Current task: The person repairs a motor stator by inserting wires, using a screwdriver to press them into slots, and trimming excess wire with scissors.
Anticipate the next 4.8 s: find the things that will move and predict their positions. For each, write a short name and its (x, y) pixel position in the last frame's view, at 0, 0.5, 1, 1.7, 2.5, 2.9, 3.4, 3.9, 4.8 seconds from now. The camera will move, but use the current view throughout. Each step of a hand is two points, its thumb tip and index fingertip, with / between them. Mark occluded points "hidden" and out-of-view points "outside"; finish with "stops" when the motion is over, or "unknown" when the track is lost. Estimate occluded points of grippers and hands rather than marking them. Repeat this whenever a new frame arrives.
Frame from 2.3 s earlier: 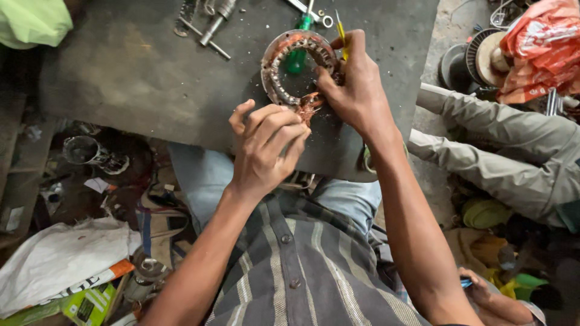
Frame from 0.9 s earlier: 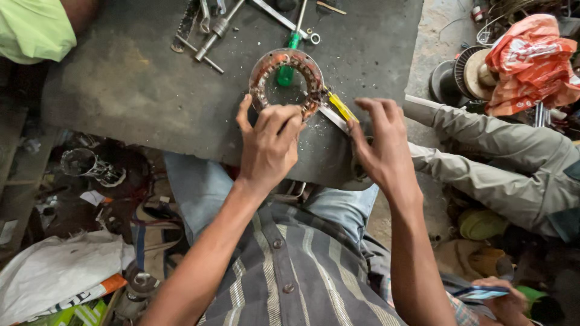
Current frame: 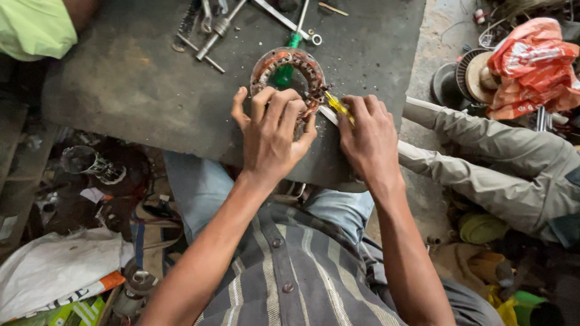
yellow screwdriver: (337, 105) (360, 109) (355, 110) (356, 117) stops
green-handled scissors: (335, 120) (335, 120) (335, 120) (345, 140) (351, 162) (344, 179) (333, 175) (325, 172) (311, 165)
left hand: (310, 117)/(300, 110) (310, 127)/(302, 115) (303, 120)/(298, 121) (304, 113)/(299, 114) (299, 105)/(297, 112) (300, 98)/(301, 100) (298, 107)/(298, 112) stops
right hand: (341, 115)/(346, 98) (373, 133)/(372, 119) (368, 126)/(371, 108) (362, 165)/(366, 147) (357, 195)/(366, 169) (351, 220)/(355, 188) (374, 194)/(356, 184) (373, 185)/(357, 181) (325, 206)/(335, 178)

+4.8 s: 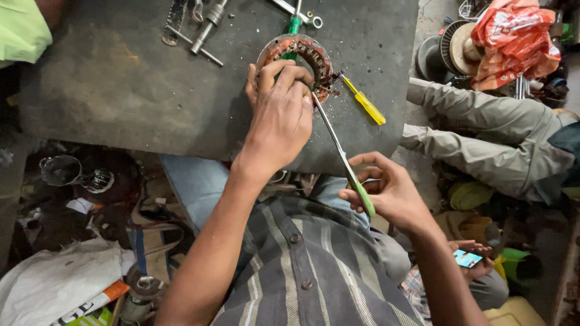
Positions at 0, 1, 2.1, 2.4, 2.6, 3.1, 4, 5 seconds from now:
ring-shaped motor stator with copper windings: (295, 72) (296, 75) (302, 80) (302, 77) (307, 73) (299, 74) stops
green-handled scissors: (344, 160) (339, 149) (360, 161) (355, 165) (353, 168) (352, 167) (343, 167) (347, 168)
left hand: (308, 98)/(309, 102) (307, 106)/(304, 108) (302, 107)/(294, 101) (320, 102)/(311, 99) (330, 93)/(322, 87) (318, 108)/(307, 105) (310, 94)/(303, 95) (329, 90)/(315, 85)
right hand: (342, 197)/(348, 167) (328, 176)/(339, 160) (344, 184)/(356, 166) (342, 189)/(354, 173) (340, 191)/(353, 174) (339, 193)/(354, 175) stops

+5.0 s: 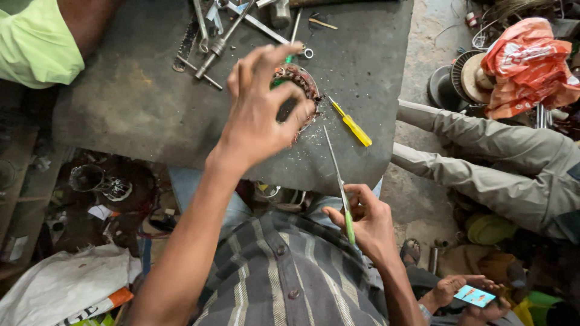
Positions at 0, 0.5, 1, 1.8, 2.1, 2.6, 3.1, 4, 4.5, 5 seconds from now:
green-handled scissors: (342, 186) (337, 185) (336, 186) (336, 187) (335, 185) (335, 185) (331, 180) (345, 167) (353, 182) (338, 183)
left hand: (312, 110)/(299, 106) (301, 132)/(297, 131) (290, 121)/(286, 121) (298, 113)/(295, 115) (298, 122)/(293, 126) (295, 118)/(293, 127) (297, 126)/(291, 131) (291, 127)/(285, 118) (307, 127)/(300, 126) (303, 119)/(298, 124)
right hand: (327, 211)/(342, 192) (323, 209)/(338, 189) (323, 214)/(336, 194) (322, 214)/(335, 195) (324, 209)/(331, 197) (326, 206)/(328, 197) (316, 202)/(327, 197) (329, 195)/(337, 182) (335, 203)/(345, 189) (324, 210)/(335, 197)

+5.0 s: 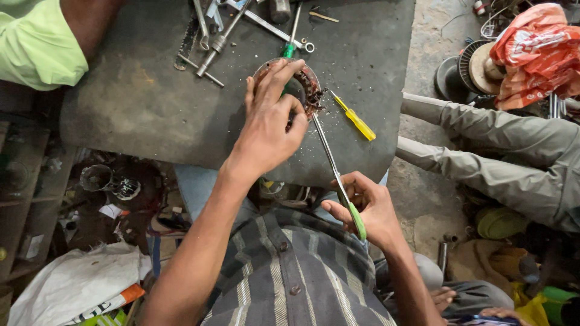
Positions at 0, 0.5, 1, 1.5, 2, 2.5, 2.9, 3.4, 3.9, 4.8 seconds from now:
green-handled scissors: (338, 178) (336, 179) (336, 179) (335, 179) (335, 179) (334, 175) (335, 170) (335, 173) (330, 163) (343, 180)
left hand: (300, 115)/(295, 120) (300, 112)/(295, 120) (297, 117)/(293, 118) (294, 111)/(294, 121) (291, 107)/(294, 120) (299, 126)/(293, 128) (304, 132)/(293, 128) (300, 127)/(292, 130) stops
right hand: (324, 206)/(336, 193) (322, 206)/(333, 192) (324, 205)/(332, 191) (324, 206)/(329, 191) (324, 204)/(330, 191) (322, 202)/(331, 189) (329, 190)/(341, 178) (324, 198)/(332, 184) (316, 190)/(328, 176) (329, 208)/(339, 193)

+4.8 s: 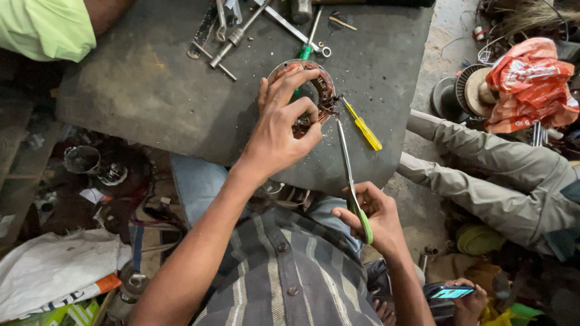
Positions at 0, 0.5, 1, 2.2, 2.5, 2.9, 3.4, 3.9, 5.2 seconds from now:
green-handled scissors: (351, 184) (348, 182) (346, 183) (342, 185) (338, 186) (339, 187) (338, 186) (355, 185) (348, 182)
left hand: (317, 130)/(308, 125) (313, 126)/(310, 124) (325, 122)/(317, 114) (319, 119)/(315, 113) (318, 118)/(314, 115) (318, 126)/(314, 120) (318, 114)/(318, 113) (315, 109)/(311, 109) (317, 132)/(313, 120)
right hand: (334, 211)/(345, 197) (331, 207)/(340, 193) (331, 209)/(342, 193) (327, 211)/(341, 195) (324, 214)/(339, 197) (324, 213)/(337, 195) (323, 212)/(337, 196) (333, 216)/(353, 175) (340, 204)/(349, 192)

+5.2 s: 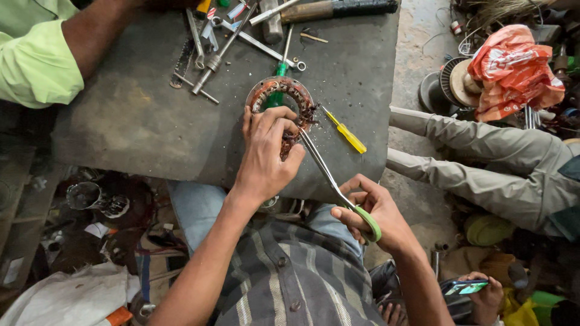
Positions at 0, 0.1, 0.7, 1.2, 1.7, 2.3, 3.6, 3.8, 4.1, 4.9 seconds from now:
green-handled scissors: (337, 189) (335, 188) (325, 171) (333, 187) (329, 189) (323, 172) (344, 176) stops
left hand: (299, 145)/(294, 134) (302, 139)/(294, 135) (299, 138)/(293, 138) (299, 139)/(292, 137) (298, 138)/(294, 135) (297, 137)/(292, 135) (305, 137)/(294, 125) (307, 129)/(304, 119) (311, 106)/(306, 105) (299, 129)/(294, 127)
right hand: (331, 213)/(340, 199) (331, 212)/(339, 198) (317, 199)/(331, 182) (324, 212)/(334, 195) (321, 216)/(333, 198) (315, 199)/(326, 181) (329, 196)/(347, 180) stops

